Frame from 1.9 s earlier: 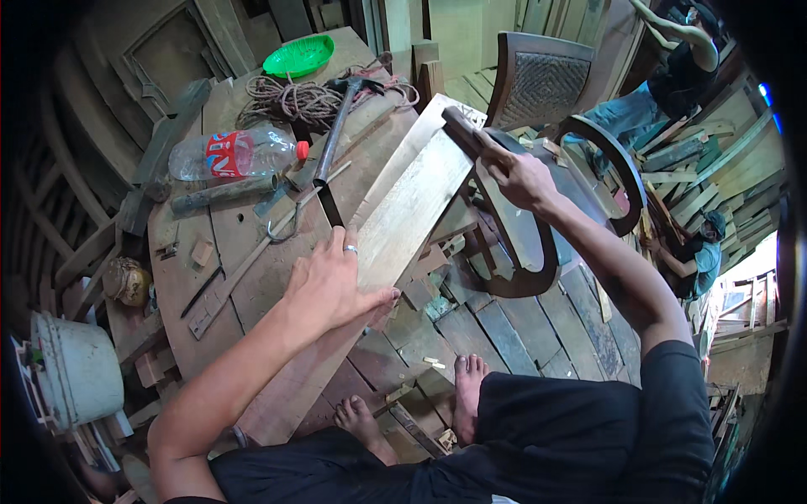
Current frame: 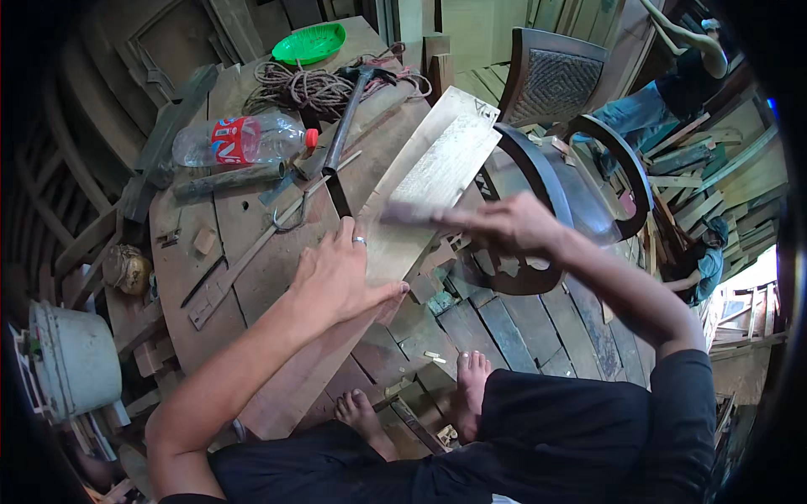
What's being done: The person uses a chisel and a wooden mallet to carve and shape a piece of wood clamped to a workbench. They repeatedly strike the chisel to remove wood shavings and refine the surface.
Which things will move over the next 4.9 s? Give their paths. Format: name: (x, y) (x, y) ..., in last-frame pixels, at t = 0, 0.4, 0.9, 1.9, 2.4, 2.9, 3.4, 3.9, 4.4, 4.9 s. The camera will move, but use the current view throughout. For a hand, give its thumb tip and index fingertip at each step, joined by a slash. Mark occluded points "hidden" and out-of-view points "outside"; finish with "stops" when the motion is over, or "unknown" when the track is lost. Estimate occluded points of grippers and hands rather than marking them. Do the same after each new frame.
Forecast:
long pale wooden plank: (382, 249) (386, 248) (394, 245) (388, 250) (369, 243) (370, 233) (372, 232) (366, 235) (368, 232) (370, 229)
dark sanding block: (426, 217) (442, 197) (494, 135) (513, 124) (493, 117) (488, 100) (482, 93) (432, 145) (466, 103) (472, 103)
left hand: (401, 291)/(354, 228) (402, 289)/(355, 227) (405, 285)/(360, 220) (400, 299)/(369, 222) (374, 275)/(361, 224) (376, 254)/(368, 194) (380, 247)/(363, 207) (374, 250)/(360, 213) (375, 247)/(359, 212) (378, 249)/(365, 214)
right hand: (483, 235)/(449, 214) (493, 218)/(460, 194) (514, 184)/(496, 158) (529, 160)/(527, 125) (518, 161)/(518, 115) (515, 132)/(503, 95) (502, 128)/(485, 99) (480, 180)/(458, 142) (503, 130)/(496, 100) (500, 116)/(489, 106)

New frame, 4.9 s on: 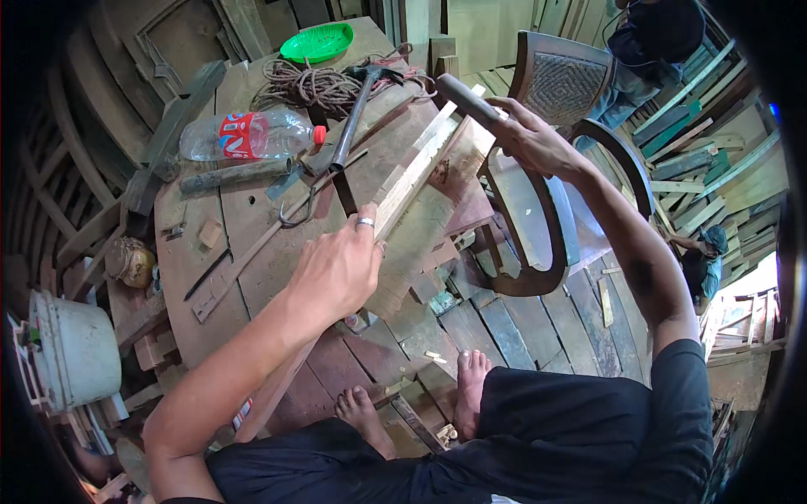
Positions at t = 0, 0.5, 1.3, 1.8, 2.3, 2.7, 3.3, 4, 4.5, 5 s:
dark sanding block: (470, 103) (473, 113) (488, 114) (499, 106) (442, 167) (423, 191) (490, 114) (461, 142) (505, 105) (443, 164)
right hand: (498, 116)/(488, 106) (506, 144)/(494, 103) (521, 149)/(508, 109) (519, 149)/(511, 109) (493, 199)/(471, 154) (482, 218)/(453, 170) (509, 156)/(488, 124) (493, 176)/(471, 153) (507, 141)/(495, 117) (477, 200)/(453, 161)

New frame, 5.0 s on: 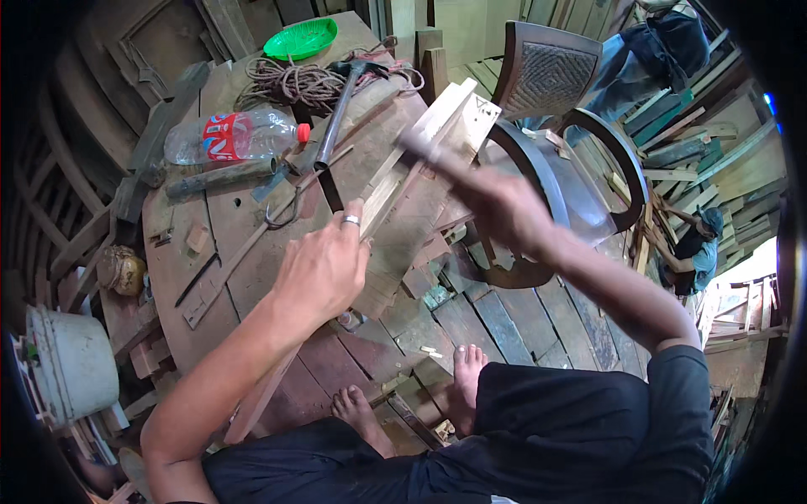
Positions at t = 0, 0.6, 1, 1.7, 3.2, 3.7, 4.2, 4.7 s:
dark sanding block: (435, 156) (496, 103) (495, 107) (469, 109) (395, 155) (381, 166) (438, 107) (481, 81)
right hand: (471, 193)/(445, 154) (500, 146)/(487, 115) (506, 151)/(489, 114) (483, 150)/(463, 110) (442, 170)/(409, 136) (436, 181)/(401, 152) (458, 137)/(429, 104) (489, 112)/(466, 79)

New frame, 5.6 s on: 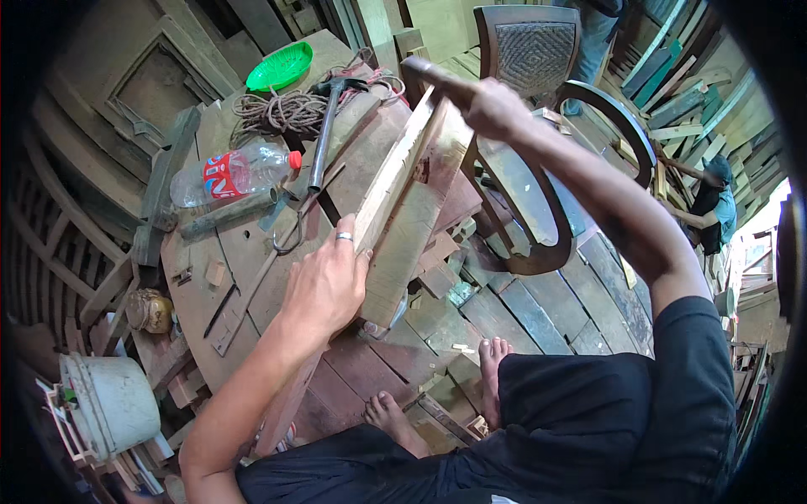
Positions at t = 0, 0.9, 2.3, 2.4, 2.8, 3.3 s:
dark sanding block: (438, 78) (410, 99) (360, 180) (389, 131) (363, 161) (414, 105)
left hand: (360, 255)/(342, 220) (362, 247)/(346, 214) (345, 256)/(329, 232) (351, 254)/(334, 230) (345, 254)/(326, 230) (355, 250)/(336, 225)
right hand: (449, 104)/(428, 84) (443, 123)/(425, 106) (404, 184)/(361, 154) (431, 151)/(395, 123) (410, 174)/(367, 147) (447, 139)/(413, 104)

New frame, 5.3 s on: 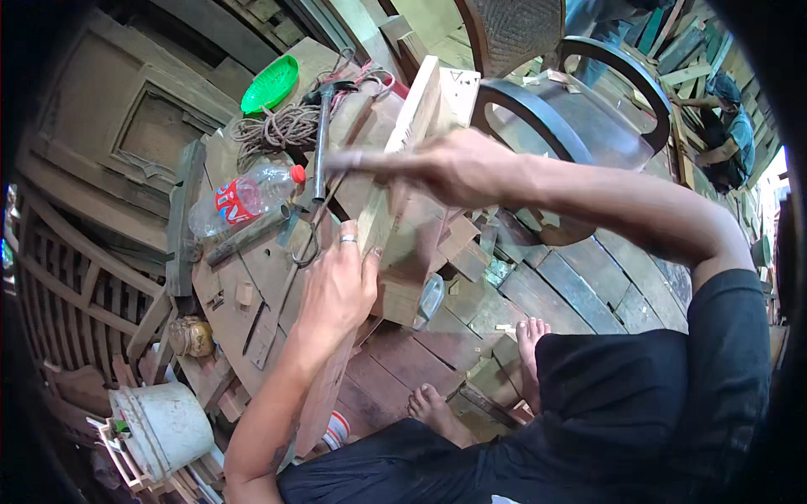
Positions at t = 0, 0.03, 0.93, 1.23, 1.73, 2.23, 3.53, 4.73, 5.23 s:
long pale wooden plank: (367, 238) (367, 237) (367, 238) (373, 236) (369, 238) (369, 237) (367, 239) (380, 230) (377, 226)
dark sanding block: (371, 164) (368, 180) (366, 184) (408, 98) (381, 137) (372, 163) (378, 174) (457, 51) (461, 46)
left hand: (373, 249)/(354, 232) (373, 248)/(354, 231) (375, 249)/(355, 231) (381, 247)/(360, 228) (376, 250)/(355, 229) (374, 248)/(354, 229) (378, 248)/(359, 230) (383, 245)/(363, 216) (383, 243)/(361, 213)
right hand: (424, 130)/(387, 106) (425, 138)/(383, 118) (415, 161)/(365, 143) (442, 110)/(406, 87) (419, 140)/(378, 119) (414, 158)/(364, 144) (429, 173)/(382, 158) (487, 86)/(435, 67) (492, 80)/(443, 58)

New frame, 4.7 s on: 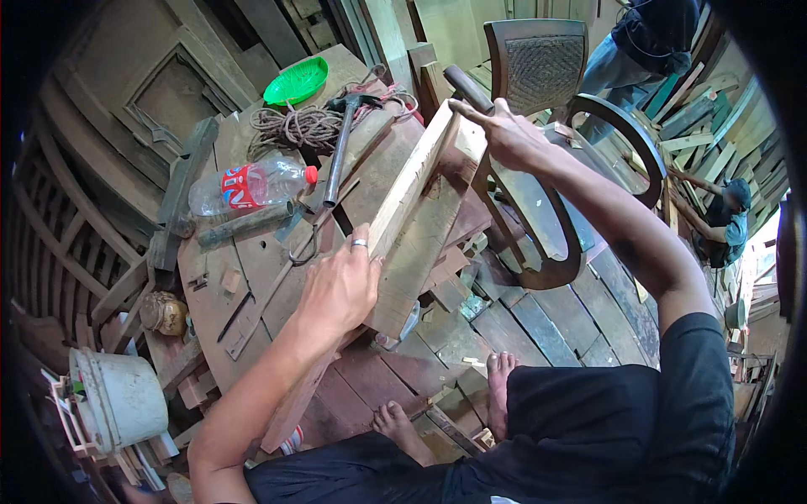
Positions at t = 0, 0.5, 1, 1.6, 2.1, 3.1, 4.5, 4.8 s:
long pale wooden plank: (373, 246) (372, 241) (380, 252) (392, 249) (388, 255) (393, 255) hidden (386, 258)
dark sanding block: (472, 93) (475, 89) (501, 100) (478, 127) (452, 150) (472, 133) (425, 187) (409, 207)
left hand: (375, 260)/(359, 230) (375, 258)/(357, 227) (372, 268)/(359, 220) (393, 290)/(377, 232) (403, 287)/(381, 231) (405, 289)/(380, 232) unknown
right hand: (491, 130)/(449, 104) (496, 125)/(457, 98) (517, 130)/(511, 87) (493, 152)/(476, 119) (480, 176)/(458, 147) (492, 173)/(470, 142) (466, 203)/(435, 178) (455, 216)/(425, 182)

